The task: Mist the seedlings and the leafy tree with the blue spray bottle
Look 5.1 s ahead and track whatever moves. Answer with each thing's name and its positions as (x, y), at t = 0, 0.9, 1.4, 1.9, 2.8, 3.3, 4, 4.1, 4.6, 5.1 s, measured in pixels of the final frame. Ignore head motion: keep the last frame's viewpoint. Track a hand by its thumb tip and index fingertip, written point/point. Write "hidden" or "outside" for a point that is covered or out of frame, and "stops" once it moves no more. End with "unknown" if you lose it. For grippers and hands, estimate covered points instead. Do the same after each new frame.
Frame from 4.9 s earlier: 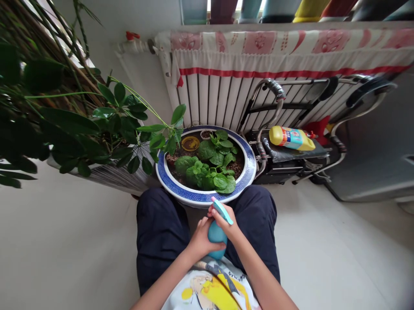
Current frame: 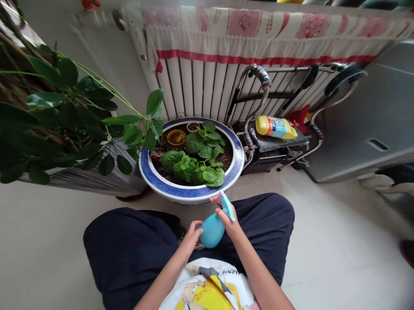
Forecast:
blue spray bottle: (215, 226) (211, 227) (214, 224) (216, 223) (222, 216) (228, 208) (228, 211) (219, 211) (210, 218) (227, 207)
left hand: (203, 227)/(204, 224) (199, 226)/(202, 226) (204, 229)/(203, 223) (204, 229)/(202, 223) (212, 225)/(207, 215) (212, 223)/(211, 209) (211, 221)/(210, 213) (201, 215)/(203, 212) (196, 211)/(209, 217) (212, 201)/(224, 210)
right hand: (216, 208)/(213, 199) (210, 203)/(211, 195) (221, 198)/(222, 193) (223, 197)/(224, 192) (234, 189)/(235, 184) (242, 186)/(245, 181) (238, 187)/(240, 181) (226, 192)/(225, 183) (213, 213)/(215, 187) (239, 183)/(239, 179)

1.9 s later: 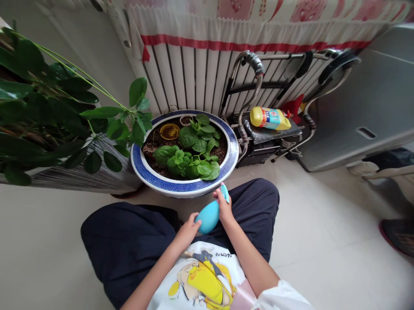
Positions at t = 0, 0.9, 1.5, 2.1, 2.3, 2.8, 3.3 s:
blue spray bottle: (211, 214) (217, 208) (222, 200) (223, 202) (214, 202) (205, 210) (222, 198)
left hand: (199, 220)/(198, 215) (207, 216)/(203, 207) (208, 215)/(207, 201) (206, 213)/(205, 205) (196, 207)/(198, 205) (191, 204)/(204, 209) (207, 193)/(219, 202)
right hand: (217, 189)/(219, 184) (229, 181)/(230, 176) (236, 178)/(239, 173) (232, 179)/(234, 173) (220, 184)/(219, 176) (207, 205)/(209, 180) (233, 175)/(233, 171)

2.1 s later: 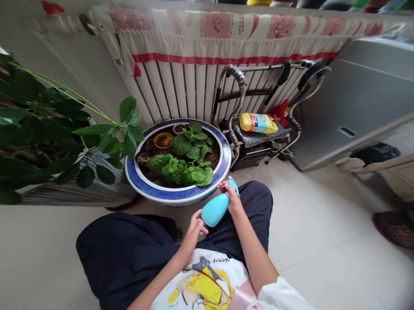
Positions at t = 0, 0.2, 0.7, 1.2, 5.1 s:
blue spray bottle: (217, 208) (209, 208) (199, 217) (217, 203) (210, 217)
left hand: (201, 220)/(201, 211) (191, 215)/(194, 212) (187, 212)/(200, 216) (203, 200)/(215, 207) unknown
right hand: (225, 184)/(227, 177) (212, 189)/(212, 182) (200, 212)/(201, 186) (226, 180)/(227, 176) (210, 198)/(209, 195)

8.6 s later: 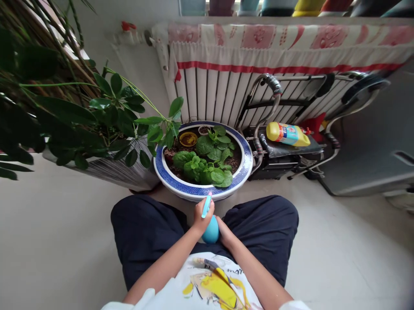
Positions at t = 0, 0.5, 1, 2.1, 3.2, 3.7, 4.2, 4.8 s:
blue spray bottle: (210, 225) (205, 223) (204, 223) (202, 223) (201, 223) (202, 223) stops
left hand: (214, 202)/(215, 204) (207, 200)/(209, 200) (210, 200)/(211, 194) (207, 201)/(209, 202) (209, 198)/(211, 201) (209, 199)/(210, 199) (209, 198)/(209, 202) (212, 199)/(212, 202)

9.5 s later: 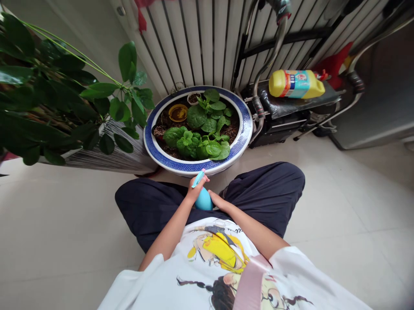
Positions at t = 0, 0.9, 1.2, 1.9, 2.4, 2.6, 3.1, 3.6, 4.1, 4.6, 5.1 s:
blue spray bottle: (202, 195) (204, 196) (204, 196) (204, 195) (204, 196) (204, 195) (208, 198) (203, 179) (215, 169) (213, 176) (215, 176)
left hand: (205, 177)/(208, 180) (202, 178)/(205, 183) (202, 179)/(205, 184) (201, 177)/(205, 182) (201, 177)/(205, 179) (201, 177)/(205, 181) (215, 179)/(214, 180) (218, 166)/(214, 157) (216, 188)/(220, 157) (219, 186)/(219, 177) (221, 181)/(220, 178)
right hand: (204, 191)/(203, 193) (206, 189)/(205, 192) (206, 190)/(205, 190) (205, 191)/(205, 191) (205, 191)/(204, 192) (204, 191)/(204, 191) (207, 185)/(204, 188) (197, 177)/(211, 152) (217, 158)/(221, 151) (213, 158)/(213, 161) (216, 160)/(217, 156)

